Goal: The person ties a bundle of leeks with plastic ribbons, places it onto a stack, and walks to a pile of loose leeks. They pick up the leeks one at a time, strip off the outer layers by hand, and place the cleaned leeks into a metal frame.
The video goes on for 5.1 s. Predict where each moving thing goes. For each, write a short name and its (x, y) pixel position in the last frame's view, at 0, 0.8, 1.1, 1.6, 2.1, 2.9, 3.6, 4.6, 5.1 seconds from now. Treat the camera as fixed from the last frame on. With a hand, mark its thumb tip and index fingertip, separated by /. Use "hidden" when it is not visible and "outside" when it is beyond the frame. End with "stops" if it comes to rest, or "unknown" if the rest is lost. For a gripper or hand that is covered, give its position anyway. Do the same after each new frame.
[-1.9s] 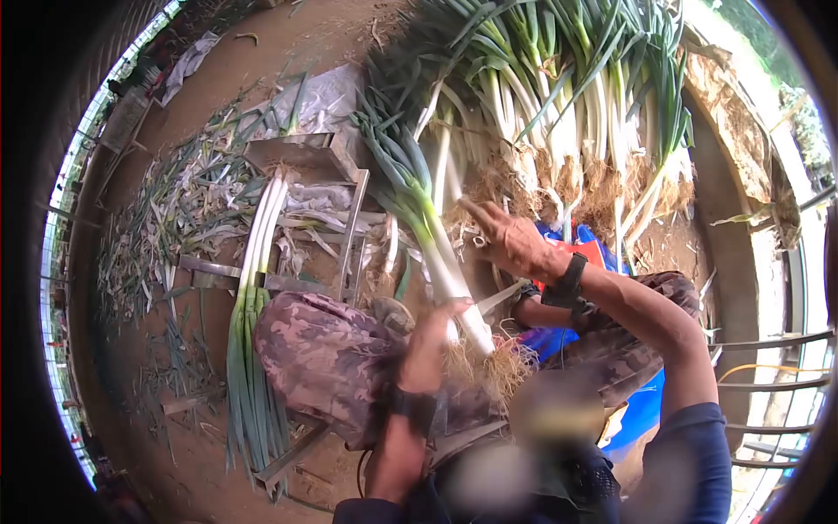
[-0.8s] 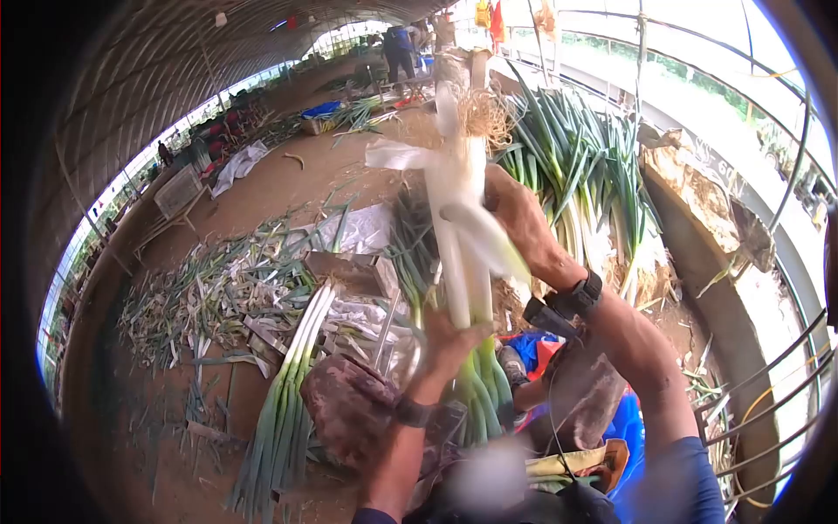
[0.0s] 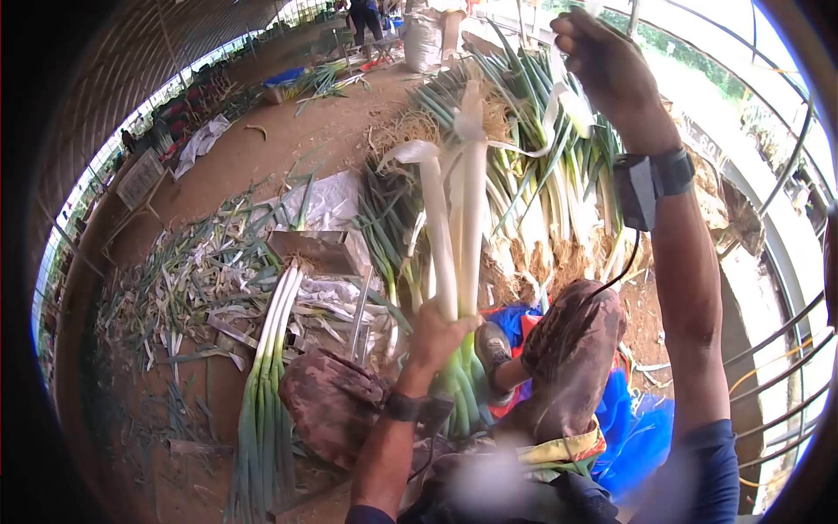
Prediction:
bunch of leeks: (457, 308) (465, 317) (477, 316) (475, 321) (466, 313) (493, 302) (486, 282) (505, 295) (512, 302)
left hand: (477, 318)/(471, 306) (481, 316)/(473, 301) (495, 320)/(487, 302) (491, 327)/(490, 317) (485, 323)/(484, 310) (456, 302)/(441, 248) (498, 289)/(489, 249) (471, 284)/(478, 252) (510, 312)/(515, 295)
right hand: (580, 1)/(561, 4) (572, 28)/(570, 23) (478, 143)/(464, 95) (542, 183)/(525, 137) (682, 95)/(655, 64) (492, 190)/(479, 181) (481, 190)/(461, 175) (514, 198)/(490, 181) (525, 201)/(471, 213)

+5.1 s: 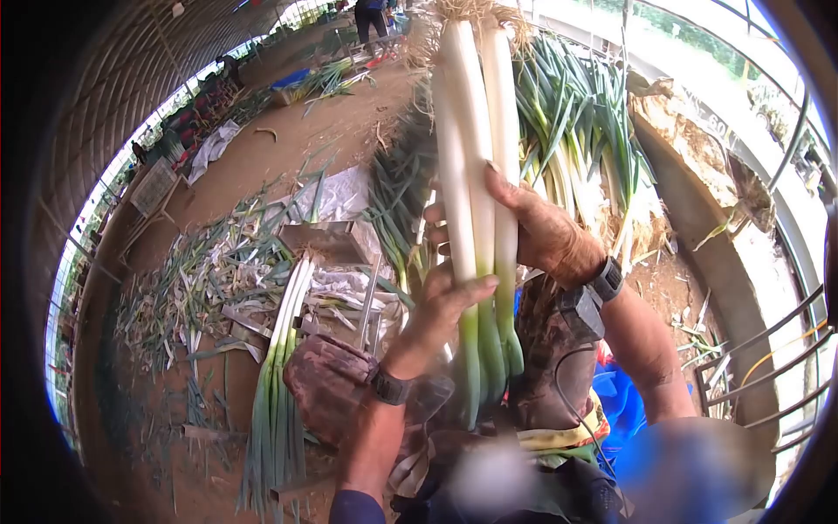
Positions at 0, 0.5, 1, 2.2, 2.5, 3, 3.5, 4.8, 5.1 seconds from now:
bunch of leeks: (484, 269) (503, 317) (84, 367) (314, 325) stops
bunch of leeks: hidden hidden hidden hidden hidden hidden hidden (455, 214) (418, 233)
left hand: (490, 282)/(499, 267) (530, 370)/(534, 326) unknown
right hand: (487, 169)/(444, 187) (558, 180)/(416, 216) (437, 94)/(373, 127) (317, 294)/(317, 304) (309, 273)/(309, 282) (334, 288)/(341, 287) (532, 226)/(536, 232) (477, 248)/(477, 239) (480, 270)/(481, 268)

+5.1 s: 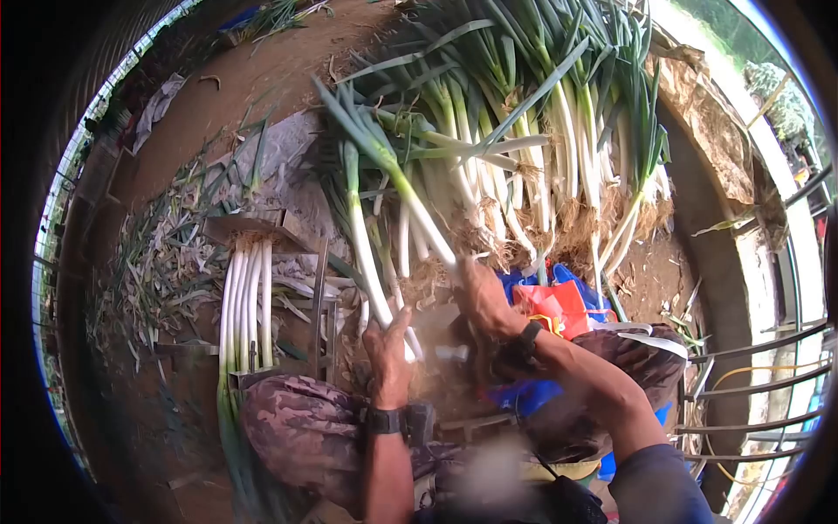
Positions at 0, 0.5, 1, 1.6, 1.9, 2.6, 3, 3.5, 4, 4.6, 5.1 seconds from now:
bunch of leeks: (373, 229) (358, 285) (346, 271) (366, 280) (354, 295) (387, 329) (402, 367) (404, 460) (515, 511) outside (400, 476)
left hand: (408, 309)/(400, 299) (413, 336)/(422, 331) (411, 332)/(412, 331) (442, 347)/(445, 344) (429, 360)/(433, 353) (439, 383)/(445, 372) (454, 422)/(460, 406) (274, 464)/(262, 335) (341, 477)/(346, 406) (458, 517)/(477, 411) (416, 490)/(425, 407)
right hand: (459, 276)/(461, 271) (440, 378)/(435, 365) (448, 463)/(436, 452) (451, 263)/(454, 247) (435, 233)/(442, 234) (488, 421)/(465, 414) (448, 393)/(410, 364) (401, 473)/(363, 397) unknown

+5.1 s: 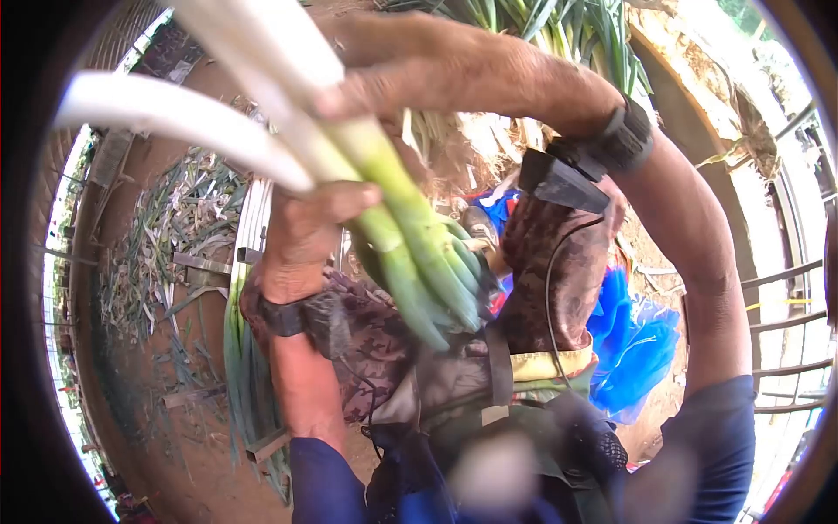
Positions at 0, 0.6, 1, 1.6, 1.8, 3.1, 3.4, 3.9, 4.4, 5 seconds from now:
bunch of leeks: (356, 164) (192, 199) (326, 142) (367, 184) (383, 169) outside hidden (138, 416) (260, 259) (281, 247)
left hand: (370, 193)/(386, 132) (194, 209)/(211, 142) (374, 192)/(370, 128) (361, 138)/(389, 74) (420, 178)/(412, 117) (368, 67)/outside unknown
right hand: (324, 116)/(304, 51) (489, 242)/(486, 233) (244, 71)/(256, 71) (308, 102)/(295, 98) (322, 77)/(305, 67) unknown

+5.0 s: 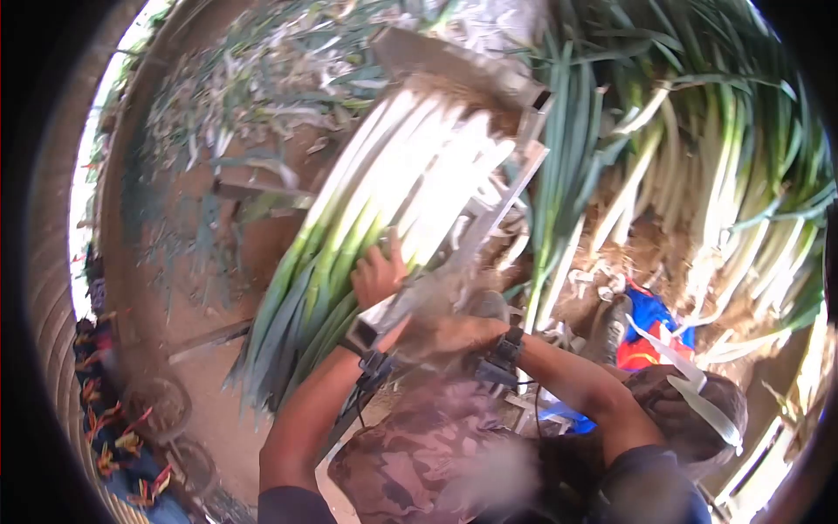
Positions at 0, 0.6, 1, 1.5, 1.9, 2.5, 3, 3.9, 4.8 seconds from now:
bunch of leeks: (412, 242) (393, 243) stops
leek: hidden (739, 150) (749, 153) outside outside (192, 357) (232, 386) (339, 336) (405, 250)
left hand: (417, 271)/(385, 227) (387, 318)/(390, 271) (369, 342)/(374, 314) (359, 392)/(268, 337) unknown
right hand: (412, 354)/(391, 327) (655, 224)/(664, 210) (701, 224)/(697, 234) outside outside (660, 302)/(645, 281) (546, 219)/(564, 172) (468, 269)/(456, 241) (433, 227)/(438, 229)

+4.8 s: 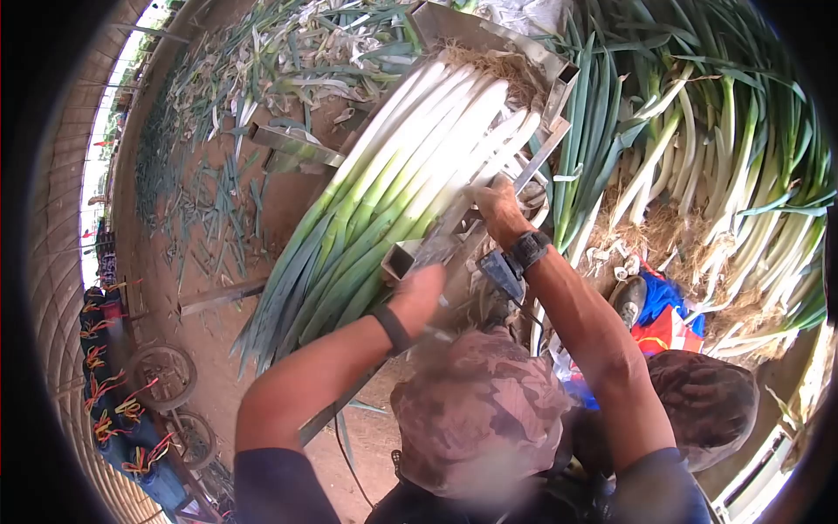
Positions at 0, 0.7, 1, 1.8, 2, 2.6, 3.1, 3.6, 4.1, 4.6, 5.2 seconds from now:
leek: hidden hidden hidden (759, 160) (759, 160) (755, 148) (676, 233) (655, 193) (639, 181) (663, 196) (673, 215)
leek: hidden hidden hidden hidden hidden hidden hidden hidden hidden (757, 190) (703, 162)
left hand: (429, 285)/(435, 261) (393, 237)/(354, 194) (402, 235)/(360, 187) (368, 262)/(359, 242) (366, 303)/(367, 267) (553, 433)/(571, 374) (627, 322)/(617, 307) (606, 298)/(606, 279) (596, 272)/(582, 275) (619, 298)/(609, 287) (648, 286)/(637, 272)
right hand: (460, 188)/(464, 191) (412, 167)/(406, 127) (405, 170)/(401, 125) (679, 217)/(682, 207) (728, 232)/(733, 221) (697, 205)/(697, 209) (591, 339)/(613, 318) (614, 307)/(626, 292) (601, 296)/(600, 279) (696, 280)/(703, 284) (643, 291)/(664, 277)

